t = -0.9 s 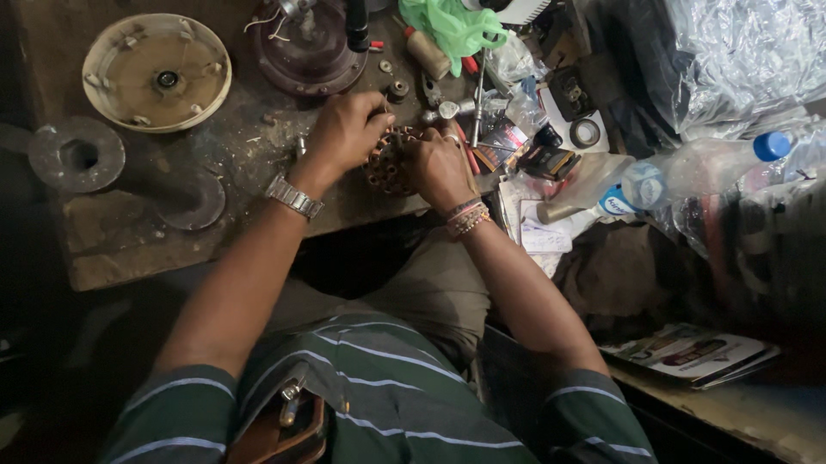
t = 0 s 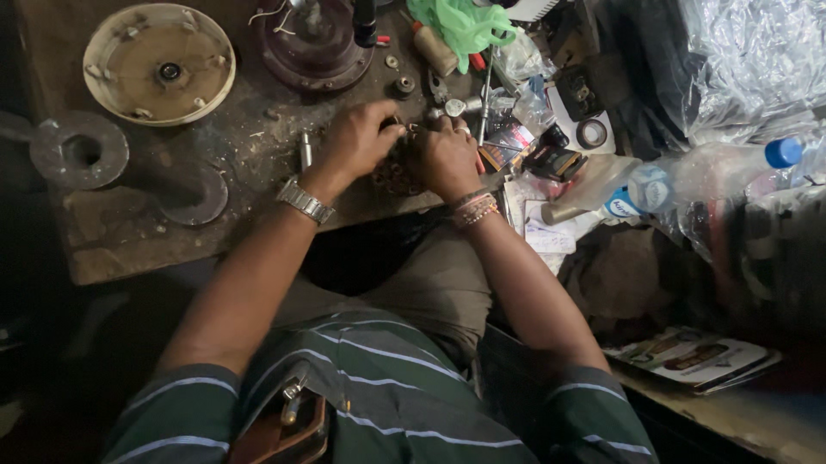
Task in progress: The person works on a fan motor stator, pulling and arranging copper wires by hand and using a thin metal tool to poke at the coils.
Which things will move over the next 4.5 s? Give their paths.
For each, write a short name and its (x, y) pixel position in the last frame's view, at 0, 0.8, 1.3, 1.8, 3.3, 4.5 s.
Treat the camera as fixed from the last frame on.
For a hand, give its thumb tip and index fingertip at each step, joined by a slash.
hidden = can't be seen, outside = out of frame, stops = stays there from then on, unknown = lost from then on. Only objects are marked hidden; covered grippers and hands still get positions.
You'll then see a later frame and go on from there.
left hand: (402, 128)/(393, 119) (411, 134)/(403, 129) (413, 141)/(407, 134) (408, 135)/(404, 126) (400, 136)/(392, 129) (397, 123)/(388, 118)
right hand: (410, 150)/(418, 136) (413, 163)/(417, 148) (417, 158)/(420, 146) (421, 160)/(417, 145) (414, 166)/(411, 147) (412, 174)/(416, 154)

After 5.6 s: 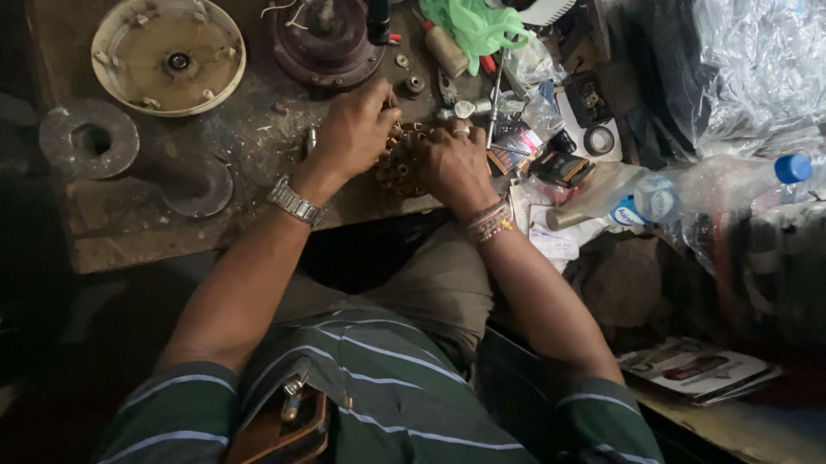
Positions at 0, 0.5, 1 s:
thin metal poking tool: (392, 99) (406, 100) (409, 99)
right hand: (418, 162)/(411, 146) (420, 165)/(429, 154) (421, 161)/(424, 152)

